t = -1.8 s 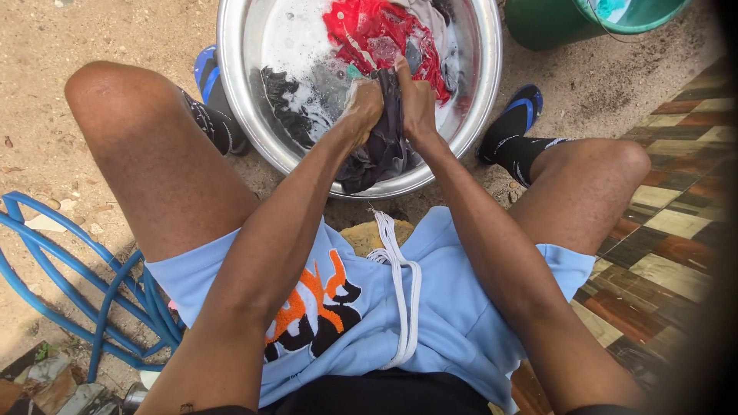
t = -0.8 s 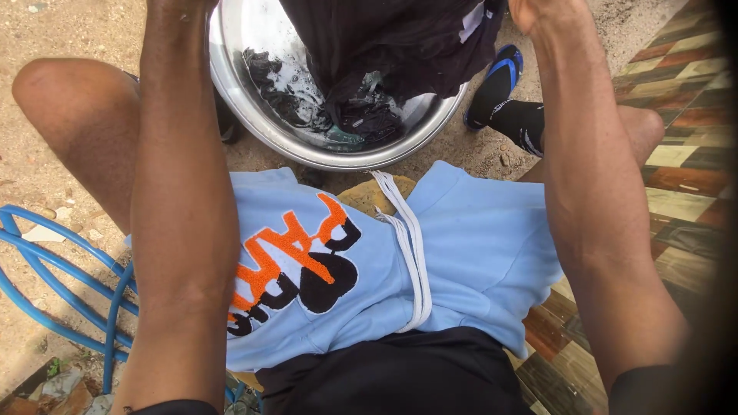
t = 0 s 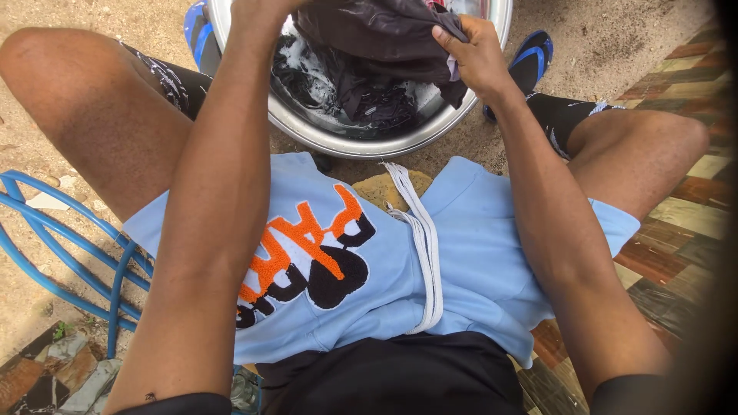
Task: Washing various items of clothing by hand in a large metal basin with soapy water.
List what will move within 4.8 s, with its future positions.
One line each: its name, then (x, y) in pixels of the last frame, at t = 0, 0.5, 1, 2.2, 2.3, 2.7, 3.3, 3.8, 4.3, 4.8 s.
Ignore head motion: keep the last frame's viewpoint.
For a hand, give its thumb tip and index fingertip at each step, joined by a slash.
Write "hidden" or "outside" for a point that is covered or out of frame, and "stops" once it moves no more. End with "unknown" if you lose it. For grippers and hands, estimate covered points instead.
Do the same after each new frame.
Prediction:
dark purple-gray underwear: (375, 40) (375, 93) (359, 138) (397, 57) (401, 27) (439, 28) (412, 134) (394, 148) (394, 61) (420, 52)
right hand: (429, 37)/(436, 47) (402, 102)/(400, 85) (369, 115)/(379, 125) (468, 53)/(470, 39) (493, 14)/outside outside (403, 57)/(410, 98) (363, 74)/(374, 109) (385, 46)/(389, 92) (406, 19)/(397, 72)

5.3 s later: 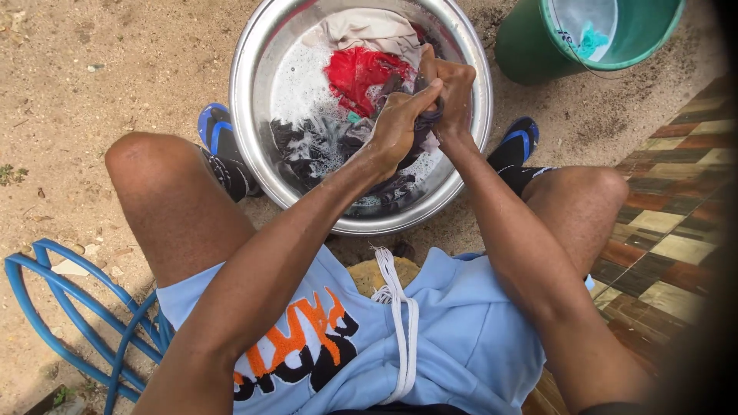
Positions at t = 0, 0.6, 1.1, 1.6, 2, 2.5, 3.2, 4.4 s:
dark purple-gray underwear: (415, 127) (393, 94) (362, 97) (375, 90) (390, 114) (375, 79) (392, 123) (399, 134)
left hand: (420, 82)/(424, 113) (370, 13)/(361, 20) (300, 23)/(304, 3) (371, 64)/(391, 60) (395, 94)/(409, 80) (322, 30)/(334, 28) (386, 97)/(387, 138) (393, 93)/(414, 110)
right hand: (428, 49)/(429, 92) (452, 67)/(457, 57) (402, 145)/(399, 137) (367, 171)/(370, 147) (412, 164)/(415, 60) (439, 136)/(442, 132) (432, 67)/(418, 84) (410, 87)/(410, 122)

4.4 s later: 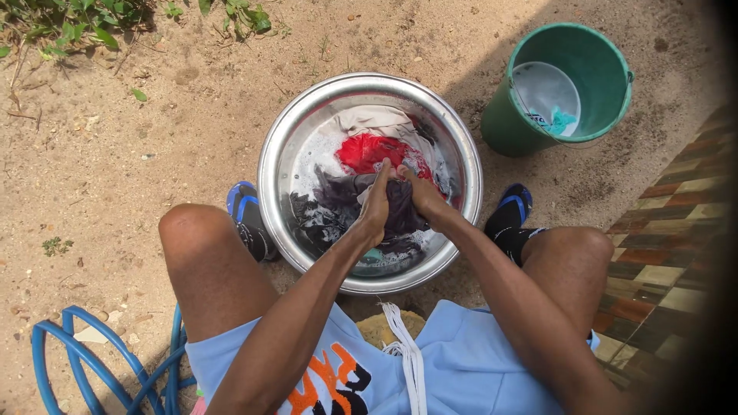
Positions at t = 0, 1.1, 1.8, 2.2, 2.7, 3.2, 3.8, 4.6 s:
dark purple-gray underwear: (394, 205) (398, 225) (396, 233) (407, 196) (390, 200) (355, 201) (394, 219) (395, 226)
left hand: (386, 171)/(407, 184) (370, 186)/(393, 196) (386, 189)/(395, 202) (402, 179)/(390, 198) (363, 170)/(348, 189) (373, 181)/(388, 203) (385, 187)/(394, 198) (382, 178)/(398, 190)
right hand: (402, 164)/(404, 193) (381, 179)/(385, 184) (401, 177)/(399, 204) (424, 150)/(424, 164) (451, 131)/(446, 156) (386, 191)/(383, 213) (394, 178)/(389, 192) (405, 174)/(391, 196)

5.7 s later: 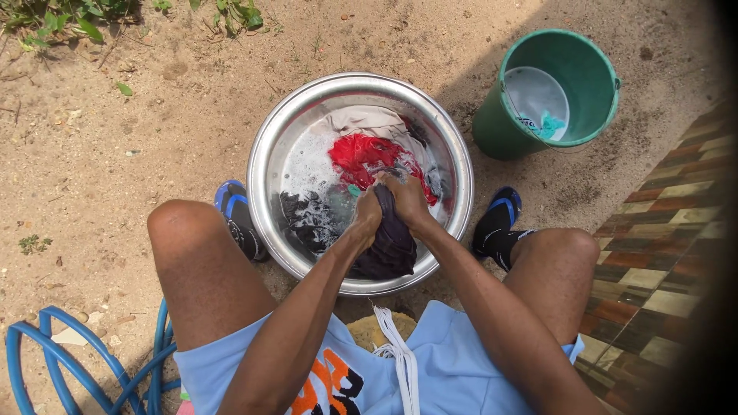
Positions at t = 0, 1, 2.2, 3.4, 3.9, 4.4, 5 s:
dark purple-gray underwear: (389, 236) (388, 222) (395, 216) (380, 228) (380, 221) (393, 235) (374, 214)
left hand: (376, 185)/(386, 196) (370, 184)/(371, 203) (389, 188)/(397, 210) (382, 182)/(395, 208) (370, 195)/(368, 214) (369, 198)/(387, 213) (368, 195)/(376, 207)
right hand: (383, 175)/(386, 191) (399, 190)/(396, 216) (394, 183)/(392, 189) (391, 180)/(392, 199) (368, 214)/(371, 233) (375, 192)/(379, 190) (375, 207)/(381, 228)

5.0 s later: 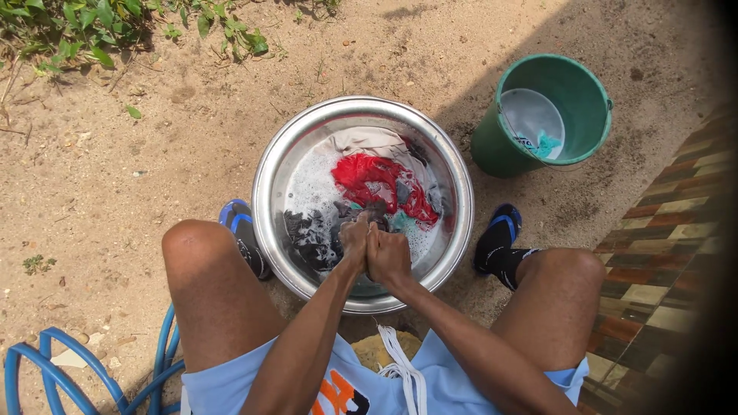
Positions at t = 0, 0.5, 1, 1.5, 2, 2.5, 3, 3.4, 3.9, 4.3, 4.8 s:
dark purple-gray underwear: (372, 231) (390, 233) (381, 265) (379, 255) (372, 253) (378, 242) (391, 252) (378, 254) (374, 244) (381, 255) (378, 255)
left hand: (366, 211)/(374, 223) (377, 207)/(393, 228) (369, 210)/(362, 227) (372, 193)/(372, 205) (373, 202)/(397, 221) (366, 204)/(365, 223) (372, 201)/(385, 221) (369, 207)/(372, 222) (374, 202)/(382, 214) (373, 201)/(376, 216) (375, 194)/(391, 218)
right hand: (374, 223)/(380, 244) (386, 203)/(385, 208) (372, 212)/(391, 240) (380, 200)/(378, 198) (376, 209)/(387, 218) (383, 219)/(387, 245) (392, 193)/(393, 203) (382, 207)/(386, 232) (371, 215)/(378, 237) (378, 207)/(385, 212) (381, 195)/(385, 218)

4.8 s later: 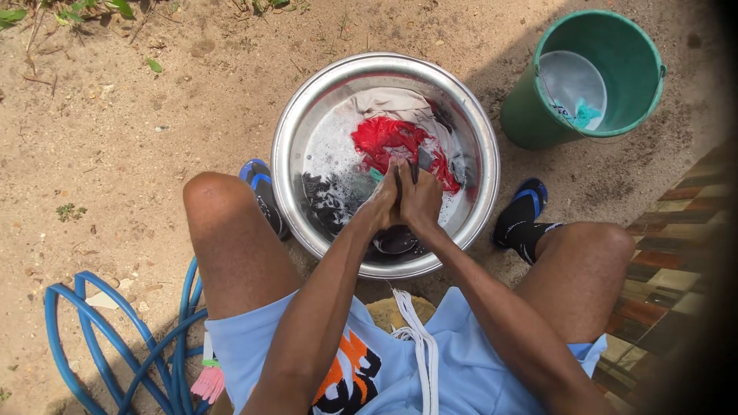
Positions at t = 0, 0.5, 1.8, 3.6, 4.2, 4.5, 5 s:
dark purple-gray underwear: (395, 225) (388, 212) (404, 213) (411, 183) (401, 197) (409, 208) (393, 202)
left hand: (395, 162)/(410, 188) (383, 171)/(389, 187) (399, 172)/(410, 184) (395, 167)/(406, 190) (383, 176)/(387, 174) (393, 173)/(406, 185) (375, 176)/(383, 189)
right hand: (403, 161)/(406, 186) (390, 187)/(392, 210) (416, 163)/(415, 183) unknown

